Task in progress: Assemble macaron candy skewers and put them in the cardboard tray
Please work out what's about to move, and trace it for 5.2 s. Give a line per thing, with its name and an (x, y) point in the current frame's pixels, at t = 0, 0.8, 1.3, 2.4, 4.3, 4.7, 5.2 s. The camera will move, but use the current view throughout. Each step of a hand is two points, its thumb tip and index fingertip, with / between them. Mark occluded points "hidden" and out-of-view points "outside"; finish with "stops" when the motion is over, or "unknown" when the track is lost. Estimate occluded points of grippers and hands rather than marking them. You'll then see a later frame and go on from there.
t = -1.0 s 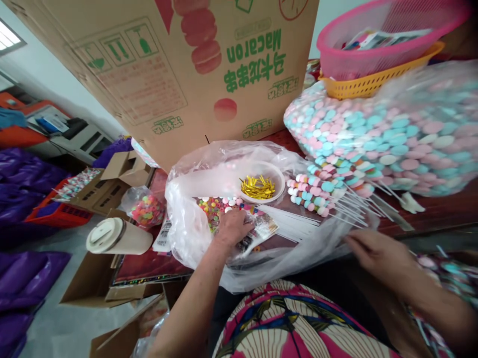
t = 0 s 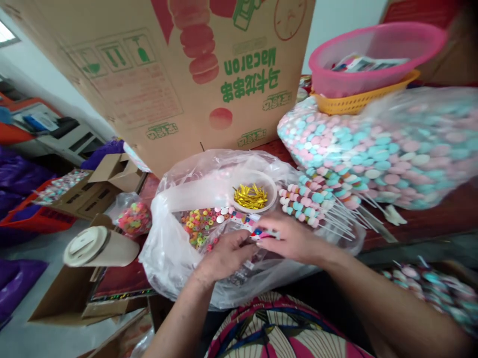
printed clear candy wrapper: (250, 237) (268, 231) (256, 230) (249, 235) (258, 239) (254, 236) (257, 239)
macaron candy skewer with blue end: hidden hidden (338, 189) (303, 223) (314, 227) (306, 228) (308, 235)
left hand: (256, 247)/(253, 257) (275, 233)/(268, 224) (258, 227)/(260, 233) (240, 227)/(246, 234) (252, 239)/(250, 248) (247, 232)/(249, 240) (250, 237)/(249, 246)
right hand: (261, 240)/(258, 233) (282, 232)/(286, 242) (331, 200)/(329, 205) (346, 230)/(325, 222) (352, 234)/(340, 237) (354, 240)/(334, 233) (360, 247)/(337, 239)

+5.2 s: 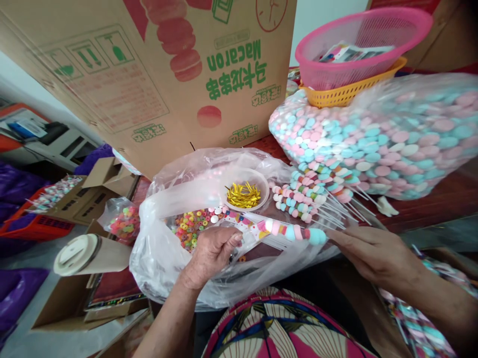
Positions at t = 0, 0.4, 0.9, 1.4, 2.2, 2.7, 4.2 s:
printed clear candy wrapper: (246, 239) (246, 236) (247, 236) (245, 239) (248, 247) (261, 253) (251, 256)
macaron candy skewer with blue end: (297, 232) (298, 228) (297, 232) (291, 235) (289, 242) (271, 251) (254, 254)
left hand: (238, 238)/(239, 246) (239, 238)/(242, 247) (239, 235)/(239, 245) (240, 234)/(234, 246) (252, 243)/(250, 250) (288, 272)/(276, 258) (272, 280)/(271, 261)
right hand: (346, 241)/(324, 234) (344, 239)/(325, 231) (344, 241)/(326, 235) (344, 243)/(322, 238) (323, 247)/(312, 252) unknown

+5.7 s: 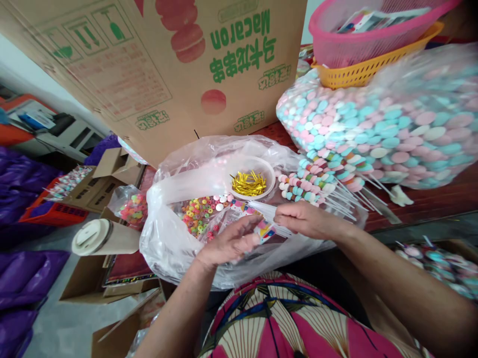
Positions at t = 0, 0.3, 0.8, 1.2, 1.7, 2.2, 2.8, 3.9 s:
printed clear candy wrapper: (255, 236) (252, 242) (247, 242) (240, 245) (230, 248) (220, 252) (225, 249) (227, 249)
macaron candy skewer with blue end: (258, 235) (252, 242) (247, 242) (240, 245) (230, 248) (220, 252) (225, 249) (227, 249)
left hand: (267, 240)/(268, 224) (258, 230)/(259, 242) (251, 227)/(254, 234) unknown
right hand: (273, 221)/(288, 230) (261, 224)/(277, 232) (253, 228)/(258, 240) (258, 214)/(256, 217) (258, 255)/(263, 263) (241, 186)/(246, 186) (249, 187)/(249, 190) (232, 225)/(222, 205)

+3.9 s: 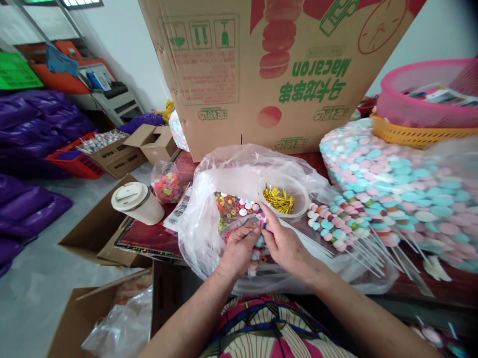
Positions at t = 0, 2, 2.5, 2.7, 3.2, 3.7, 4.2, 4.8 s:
printed clear candy wrapper: (255, 253) (321, 215) outside hidden hidden hidden hidden hidden
macaron candy skewer with blue end: (255, 253) (318, 222) outside hidden hidden hidden hidden hidden
printed clear candy wrapper: hidden hidden hidden (264, 237) (270, 241) (285, 238) (278, 235) (285, 242)
macaron candy skewer with pink end: hidden hidden hidden hidden hidden hidden (363, 220) (332, 251)
right hand: (267, 231)/(260, 209) (310, 231)/(306, 230) outside unknown

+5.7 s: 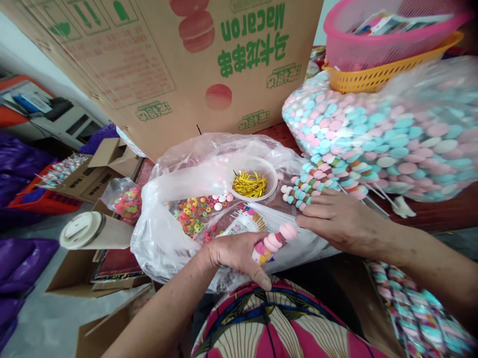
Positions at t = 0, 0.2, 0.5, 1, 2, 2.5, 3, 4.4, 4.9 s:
printed clear candy wrapper: (254, 259) (256, 256) (260, 252) (251, 243) (257, 240) (258, 239) (240, 241) (216, 238) (215, 244)
macaron candy skewer with pink end: (273, 243) (278, 249) (275, 246) (269, 238) (259, 240) (256, 239) (239, 242) (214, 238) (213, 245)
right hand: (309, 218)/(304, 227) (316, 221)/(305, 228) (307, 234)/(299, 239) (310, 228)/(304, 234) (296, 229)/(295, 235) (283, 232)/(288, 239) (271, 223)/(265, 215) (241, 190)/(245, 193) (246, 182)/(244, 188)

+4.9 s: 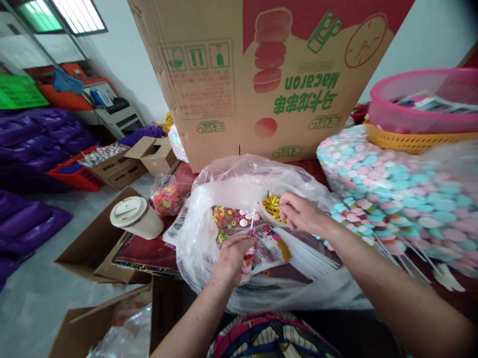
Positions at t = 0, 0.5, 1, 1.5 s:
printed clear candy wrapper: (247, 255) (246, 262) (252, 260) (258, 251)
macaron candy skewer with pink end: (247, 255) (246, 262) (252, 260) (258, 251)
gold twist tie: hidden (275, 203) (256, 238) (262, 236)
right hand: (285, 203)/(281, 208) (269, 202)/(271, 200) (262, 241)/(264, 249) (267, 243)/(265, 249)

